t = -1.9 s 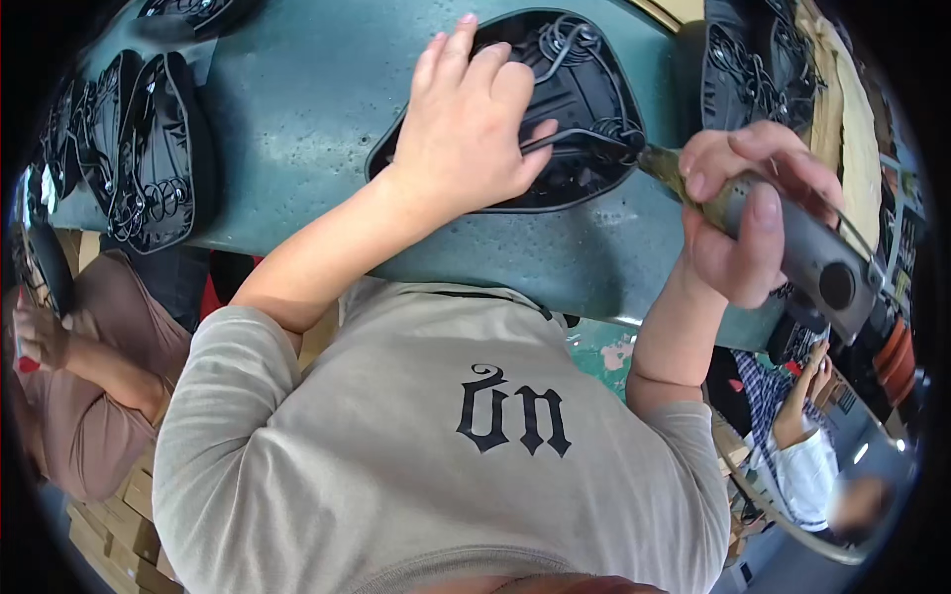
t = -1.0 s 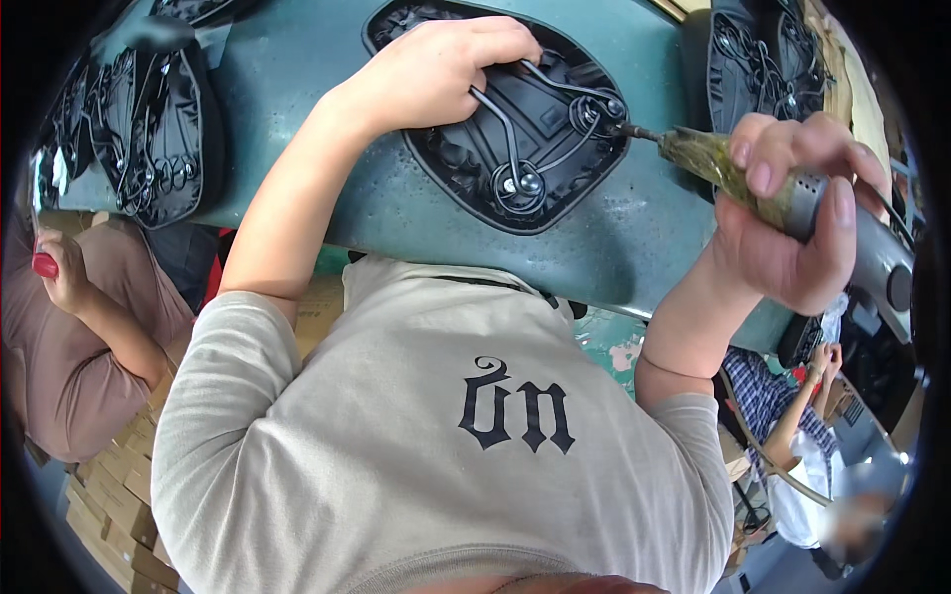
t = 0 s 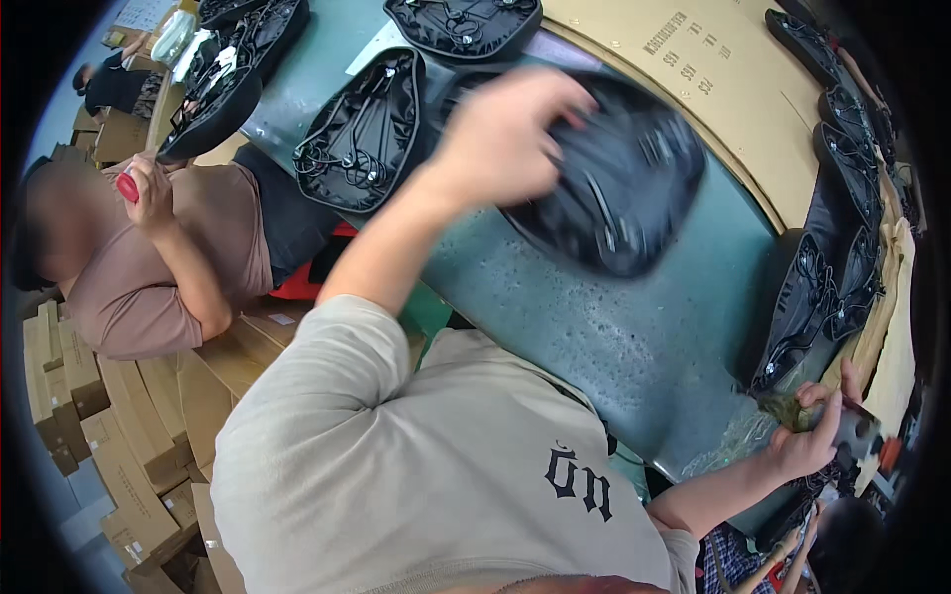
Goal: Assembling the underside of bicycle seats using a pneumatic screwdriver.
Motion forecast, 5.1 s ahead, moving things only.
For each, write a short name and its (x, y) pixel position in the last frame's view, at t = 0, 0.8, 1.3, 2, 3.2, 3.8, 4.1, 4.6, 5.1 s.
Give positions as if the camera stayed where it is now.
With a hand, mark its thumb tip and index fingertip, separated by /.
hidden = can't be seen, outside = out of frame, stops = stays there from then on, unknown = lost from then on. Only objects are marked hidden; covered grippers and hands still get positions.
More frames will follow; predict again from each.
pneumatic screwdriver: (835, 426) (780, 376) (764, 514) (759, 485) (788, 439) (789, 496) (808, 403) (813, 392) (803, 399)
black bicycle seat: (587, 166) (320, 77) stops
black bicycle seat: (788, 309) (736, 306) (692, 303) (700, 306) (668, 292) (641, 289) (643, 290) (646, 286) (612, 146)
left hand: (545, 141)/(580, 110) (509, 82)/(500, 67) (667, 277)/(645, 240) (658, 287)/(640, 232) (670, 303)/(679, 269) (619, 246)/(674, 264) (635, 253)/(681, 262) (634, 249)/(686, 259) (575, 114)/(618, 92)
right hand: (834, 395)/(845, 369) (754, 359)/(761, 347) (765, 492)/(800, 480) (735, 460)/(759, 455) (772, 408)/(802, 391) (797, 531)/(842, 478) (809, 392)/(836, 349) (814, 383)/(841, 330) (786, 365)/(805, 356)

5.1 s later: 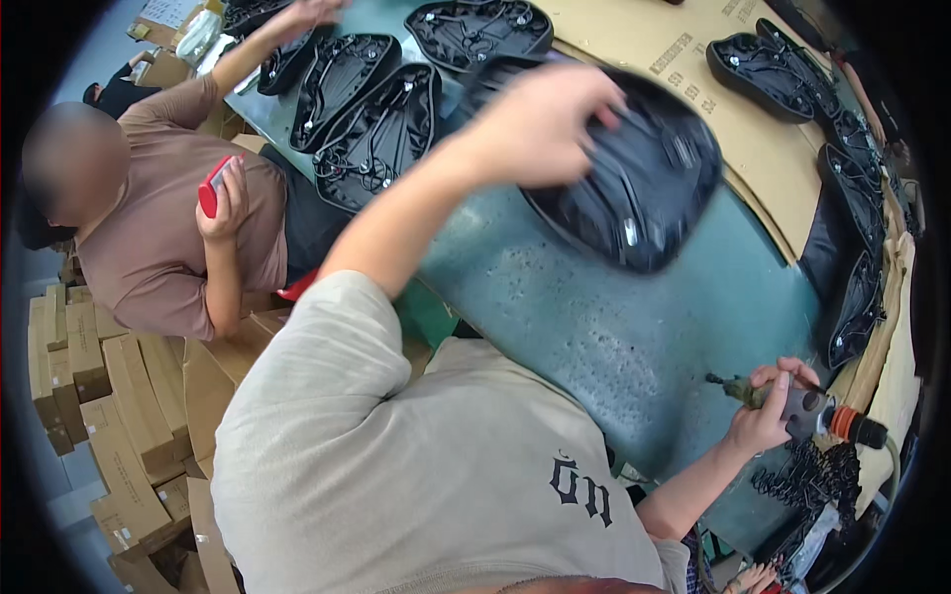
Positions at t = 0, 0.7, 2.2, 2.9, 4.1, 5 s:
pneumatic screwdriver: (798, 408) (793, 434) (807, 401) (728, 481) (733, 489) (757, 463)
black bicycle seat: (609, 160) (374, 35) hidden hidden hidden hidden
black bicycle seat: (761, 77) (761, 77) (783, 139) (685, 307) (688, 325) (666, 314)
left hand: (574, 131)/(613, 109) (365, 31)/(350, 34) (729, 194)/(735, 186) (641, 325)/(622, 295) (652, 291)/(659, 260) (666, 348)/(669, 295)
right hand: (781, 375)/(801, 365) (783, 396)/(804, 388) (790, 362)/(814, 365) (715, 461)/(761, 448) (719, 509)/(776, 466) (747, 436)/(782, 426)

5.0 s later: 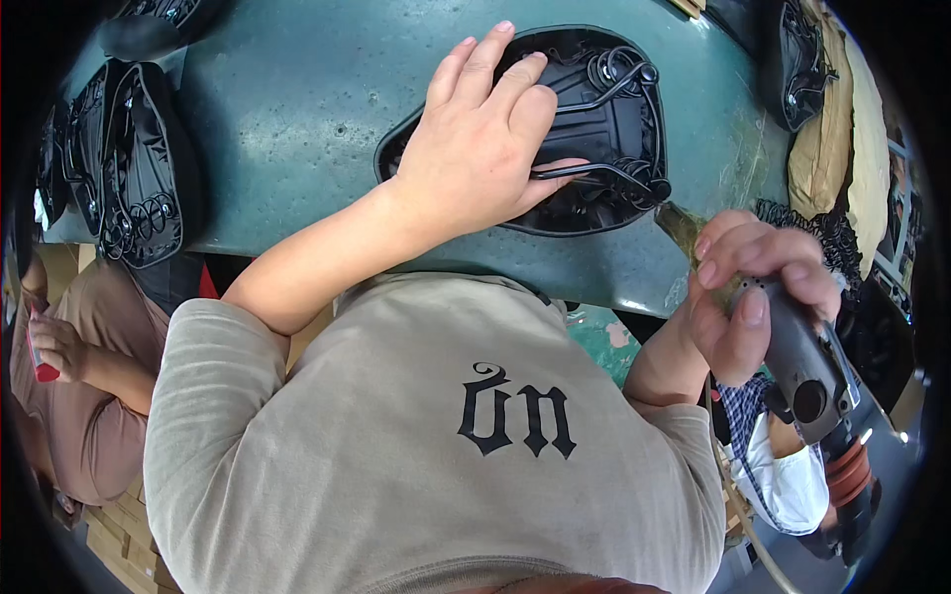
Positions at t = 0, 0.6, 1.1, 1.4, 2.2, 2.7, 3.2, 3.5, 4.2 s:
pneumatic screwdriver: (780, 342) (811, 412) (815, 202) (834, 208) (795, 224) (811, 114) (710, 201) (834, 340) (760, 268)
black bicycle seat: (542, 134) (498, 144) (496, 139) (485, 122) (75, 148) (46, 161) (46, 161) (46, 161) hidden
black bicycle seat: (799, 67) (799, 67) (799, 67) (799, 67) (799, 67) (796, 61) (634, 142) (651, 183) (565, 144)
left hand: (570, 172)/(537, 101) (469, 96)/(515, 76) (466, 88)/(518, 71) (458, 89)/(511, 63) (79, 143)/(67, 158) unknown
right hand: (754, 297)/(805, 274) (818, 457)/(868, 396) (810, 180)/(817, 112) (831, 191)/(832, 86) (761, 182)/(783, 171) (806, 91)/(806, 91) (672, 224)/(675, 169) (822, 315)/(841, 218) (623, 190)/(665, 143)

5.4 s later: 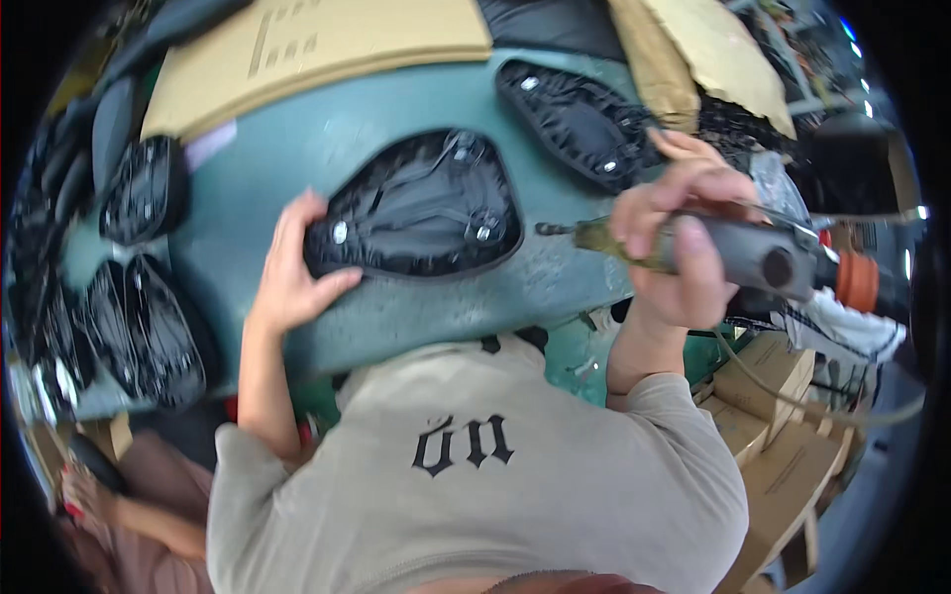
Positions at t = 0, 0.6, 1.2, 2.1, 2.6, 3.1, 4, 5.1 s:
pneumatic screwdriver: (736, 249) (576, 236) (685, 233) (585, 184) (612, 120) (540, 134) (460, 177) (612, 221)
black bicycle seat: (423, 205) (393, 209) (361, 234) (340, 238) (95, 227) (86, 271) hidden hidden
black bicycle seat: (582, 125) (582, 125) (582, 125) (582, 125) (582, 125) (559, 119) (462, 159) (387, 201)
left hand: (357, 269)/(325, 206) (429, 204)/(423, 170) (358, 221)/(384, 195) (362, 217)/(379, 187) (85, 243)/(71, 257) (190, 197)/(156, 184) (442, 255)/(424, 200) (379, 231)/(342, 167)
right hand: (680, 233)/(697, 165) (502, 239)/(531, 211) (676, 233)/(687, 140) (572, 203)/(549, 108) (577, 114)/(575, 98) (512, 152)/(518, 140) (413, 185)/(431, 140) (601, 221)/(613, 130)

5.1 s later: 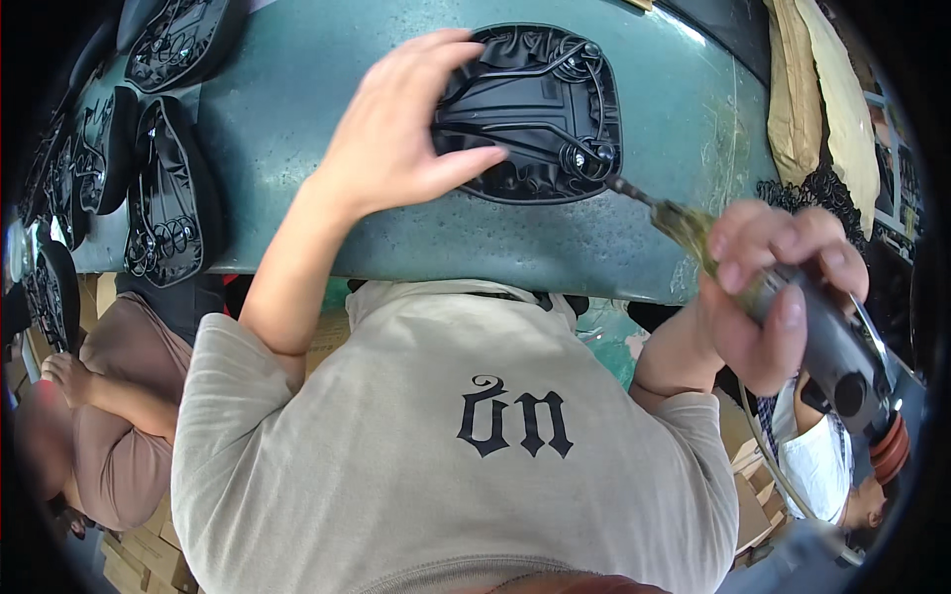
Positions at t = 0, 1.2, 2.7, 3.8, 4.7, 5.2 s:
pneumatic screwdriver: (802, 327) (784, 176) (782, 185) (794, 196) (767, 267) (746, 256)
black bicycle seat: (520, 116) (454, 143) (108, 90) stops
black bicycle seat: hidden hidden hidden hidden (541, 51) (550, 71)
black bicycle seat: hidden hidden hidden outside (743, 145) (743, 145)
left hand: (486, 143)/(471, 52) (420, 107)/(456, 90) (110, 95)/(89, 138) unknown
right hand: (791, 314)/(850, 254) (765, 164)/(784, 70) (744, 153)/(759, 128) (761, 161)/(778, 147) (736, 237)/(758, 219) (700, 232)/(728, 203)

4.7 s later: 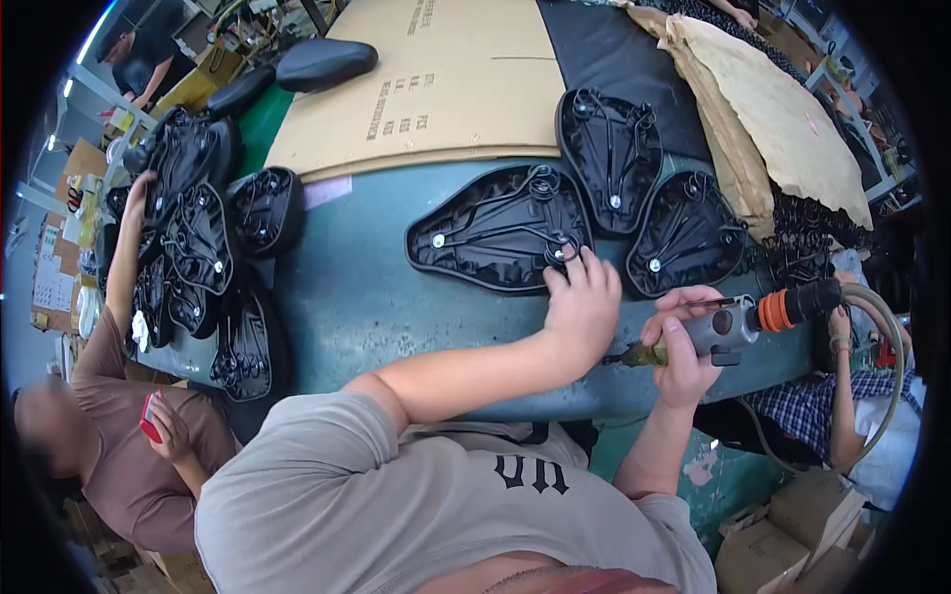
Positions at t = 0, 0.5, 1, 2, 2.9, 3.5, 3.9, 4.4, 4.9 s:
pneumatic screwdriver: (710, 330) (688, 331) (717, 308) (614, 181) (612, 251) (587, 250) (660, 280) (537, 307) (501, 304)
black bicycle seat: (502, 230) (511, 245) (511, 353) (519, 353) (476, 290) (480, 290) (471, 310) (448, 296) (444, 297)
left hand: (607, 317)/(599, 265) (485, 290)/(470, 287) (481, 291)/(484, 289) (500, 295)/(495, 293) (468, 266)/(484, 251) (472, 275)/(487, 258) (476, 303)/(471, 282) (450, 288)/(444, 262) (452, 288)/(446, 261)
right hand: (669, 319)/(686, 293) (640, 331)/(657, 295) (695, 291)/(694, 227) (586, 184)/(575, 178) (601, 243)/(583, 183) (551, 244)/(546, 183) (646, 261)/(644, 198) (531, 309)/(512, 236) (477, 310)/(481, 270)

